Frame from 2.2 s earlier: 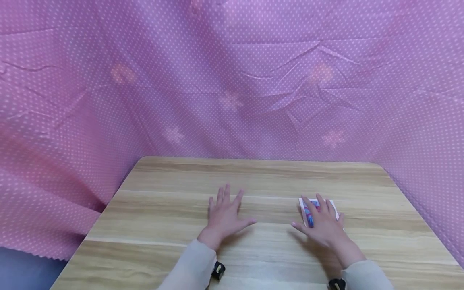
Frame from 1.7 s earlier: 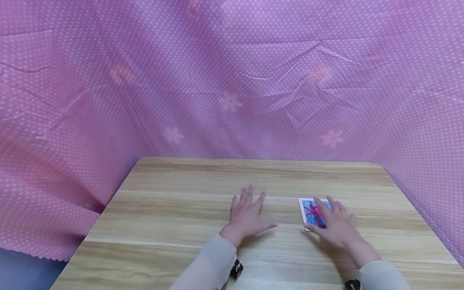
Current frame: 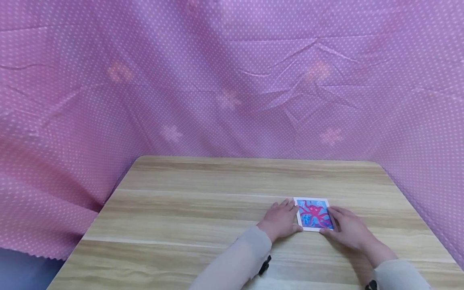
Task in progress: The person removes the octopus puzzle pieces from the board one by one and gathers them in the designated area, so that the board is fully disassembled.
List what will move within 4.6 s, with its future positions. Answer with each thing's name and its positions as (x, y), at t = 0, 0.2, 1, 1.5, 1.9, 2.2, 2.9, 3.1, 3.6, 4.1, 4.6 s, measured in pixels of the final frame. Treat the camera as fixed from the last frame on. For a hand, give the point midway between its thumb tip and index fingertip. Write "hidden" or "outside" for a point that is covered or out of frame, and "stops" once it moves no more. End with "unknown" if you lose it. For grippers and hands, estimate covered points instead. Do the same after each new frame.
white square puzzle board: (314, 214) (309, 215) (276, 214) (265, 217) (260, 224) stops
blue corner puzzle piece: (302, 205) (297, 204) (267, 205) (256, 207) (250, 212) (248, 215) stops
blue and pink edge puzzle piece: (312, 205) (307, 205) (277, 205) (266, 207) (259, 213) stops
light blue corner puzzle piece: (323, 205) (317, 206) (286, 206) (275, 208) (269, 214) stops
blue puzzle piece with pink tentacles: (304, 213) (298, 213) (268, 213) (256, 217) (250, 223) stops
pink octopus body puzzle piece: (315, 213) (309, 213) (277, 213) (265, 216) (260, 222) (258, 225) stops
pink and blue striped puzzle piece: (325, 214) (319, 214) (287, 214) (275, 217) (270, 223) stops
left hand: (297, 217) (292, 217) (260, 218) (249, 221) (243, 227) (240, 230) (240, 230) (242, 232) stops
right hand: (320, 219) (314, 219) (285, 218) (274, 222) (269, 228) (268, 230) (265, 222) (259, 219) (245, 215) (241, 213) (241, 215)

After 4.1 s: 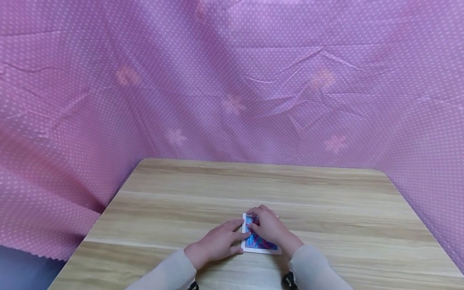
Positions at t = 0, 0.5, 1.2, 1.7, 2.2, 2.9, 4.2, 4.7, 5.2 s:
blue corner puzzle piece: (250, 221) (250, 220) (250, 218) (257, 217) (278, 218) (287, 220) hidden hidden (288, 221)
right hand: (244, 219) (244, 220) (246, 218) (255, 214) (276, 214) (286, 216) (264, 213) (253, 220) (251, 222)

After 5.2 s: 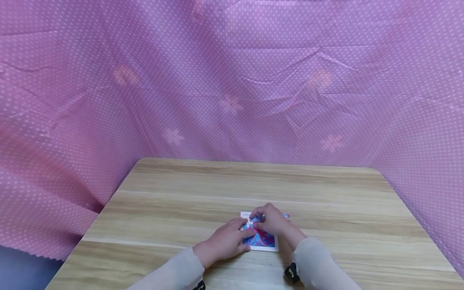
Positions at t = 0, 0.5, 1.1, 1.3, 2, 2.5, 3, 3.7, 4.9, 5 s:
blue and pink edge puzzle piece: (257, 219) (257, 219) (260, 214) (267, 211) (292, 216) (298, 221) (299, 221) hidden hidden hidden
right hand: (248, 222) (253, 216) (258, 210) (265, 207) (289, 212) (295, 218) (297, 218) (281, 217) (262, 225) (262, 225)

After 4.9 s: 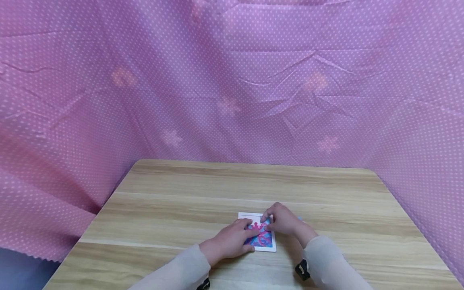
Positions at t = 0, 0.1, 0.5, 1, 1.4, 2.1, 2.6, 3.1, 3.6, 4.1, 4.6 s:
light blue corner puzzle piece: (267, 222) (267, 221) (267, 220) (269, 219) (284, 216) (307, 222) (310, 224) stops
left hand: (255, 239) (255, 240) (255, 240) (255, 240) (255, 241) (255, 240) (255, 241) (255, 241) (252, 242) (242, 241) (238, 244)
right hand: (260, 225) (260, 225) (261, 220) (267, 215) (282, 212) (304, 219) (309, 220) (308, 217) (287, 214) (261, 217) (249, 224)

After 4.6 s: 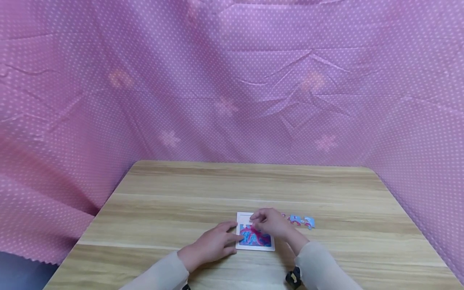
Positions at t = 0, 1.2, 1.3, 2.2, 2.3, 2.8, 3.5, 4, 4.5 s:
blue puzzle piece with pink tentacles: (245, 229) (246, 230) (247, 229) (275, 224) (279, 226) (282, 233) stops
right hand: (248, 223) (246, 226) (246, 226) (275, 220) (278, 222) (281, 229) (277, 224) (258, 222) (251, 223)

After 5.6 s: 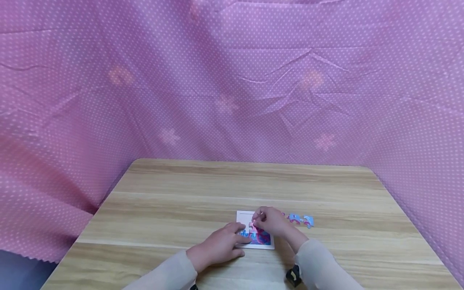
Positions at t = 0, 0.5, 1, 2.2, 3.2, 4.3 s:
pink octopus body puzzle piece: (256, 226) (258, 225) (277, 226) (294, 233) (291, 232) (291, 232)
left hand: (246, 246) (246, 246) (246, 246) (246, 246) (252, 248) (255, 247)
right hand: (250, 222) (254, 216) (274, 216) (291, 226) (267, 220) (260, 220)

